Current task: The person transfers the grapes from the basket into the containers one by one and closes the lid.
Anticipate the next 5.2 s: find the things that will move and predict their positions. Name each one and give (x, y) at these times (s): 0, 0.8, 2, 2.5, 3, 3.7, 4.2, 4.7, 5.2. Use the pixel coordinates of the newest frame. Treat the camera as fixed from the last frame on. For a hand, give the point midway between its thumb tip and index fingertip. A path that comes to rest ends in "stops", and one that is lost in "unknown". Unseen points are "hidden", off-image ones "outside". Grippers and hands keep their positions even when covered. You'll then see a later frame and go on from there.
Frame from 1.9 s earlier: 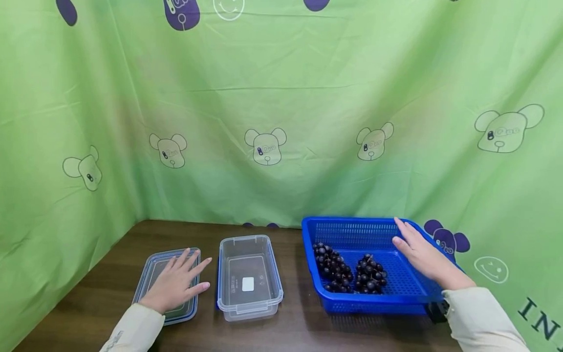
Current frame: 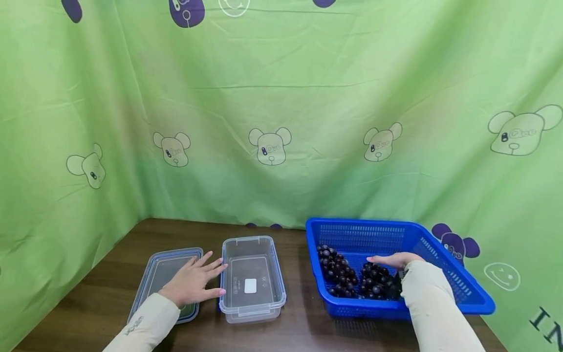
bunch of dark purple grapes: (376, 282) (372, 282) (370, 280) (373, 273) (378, 263) (373, 250) (366, 246) (338, 244) (310, 241)
right hand: (385, 258) (381, 266) (382, 271) unknown

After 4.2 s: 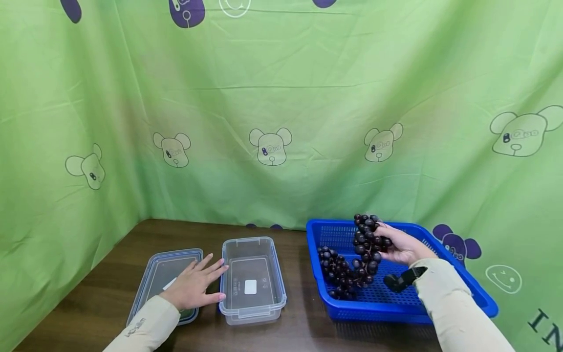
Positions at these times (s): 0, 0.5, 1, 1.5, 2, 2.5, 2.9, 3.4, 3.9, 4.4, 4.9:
bunch of dark purple grapes: (368, 246) (339, 245) (311, 241) (273, 247) (248, 253) (242, 256) (242, 262) (241, 269) (241, 274) stops
right hand: (386, 230) (355, 223) (327, 220) (292, 223) (266, 233) (262, 236) (262, 241) (260, 250) (259, 257) stops

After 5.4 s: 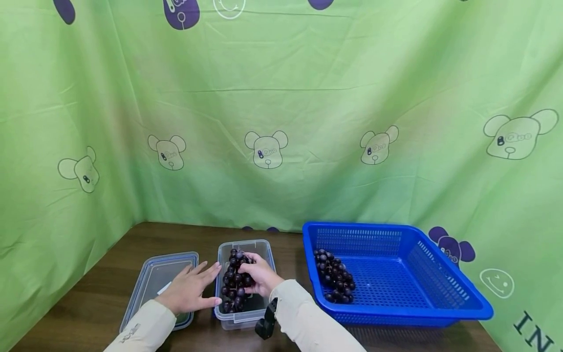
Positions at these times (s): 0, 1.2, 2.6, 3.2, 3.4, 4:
right hand: (255, 263) (273, 254) (353, 249) (352, 258) (352, 260) (348, 269)

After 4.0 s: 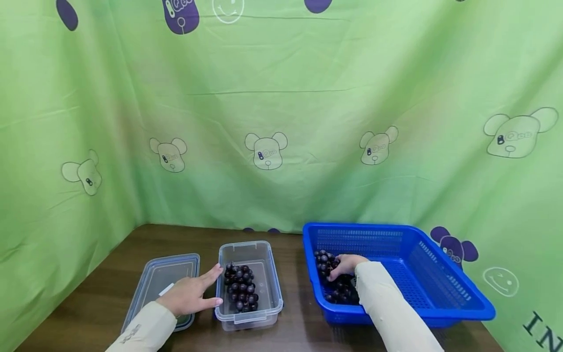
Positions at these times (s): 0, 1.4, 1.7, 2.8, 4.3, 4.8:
bunch of dark purple grapes: (336, 277) (341, 276) (343, 271) (333, 248) (276, 246) (262, 259)
right hand: (348, 269) (352, 265) (353, 259) (346, 236) (294, 233) (280, 246)

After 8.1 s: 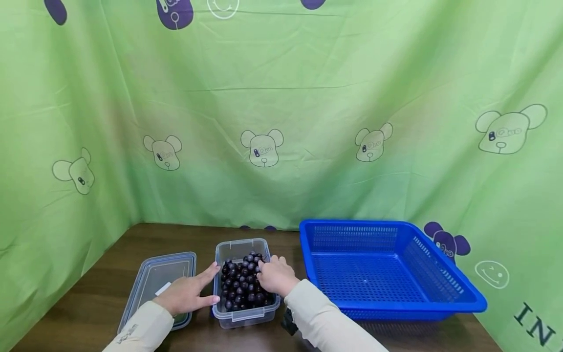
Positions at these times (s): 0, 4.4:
left hand: (234, 283) (131, 313)
right hand: (273, 270) (194, 322)

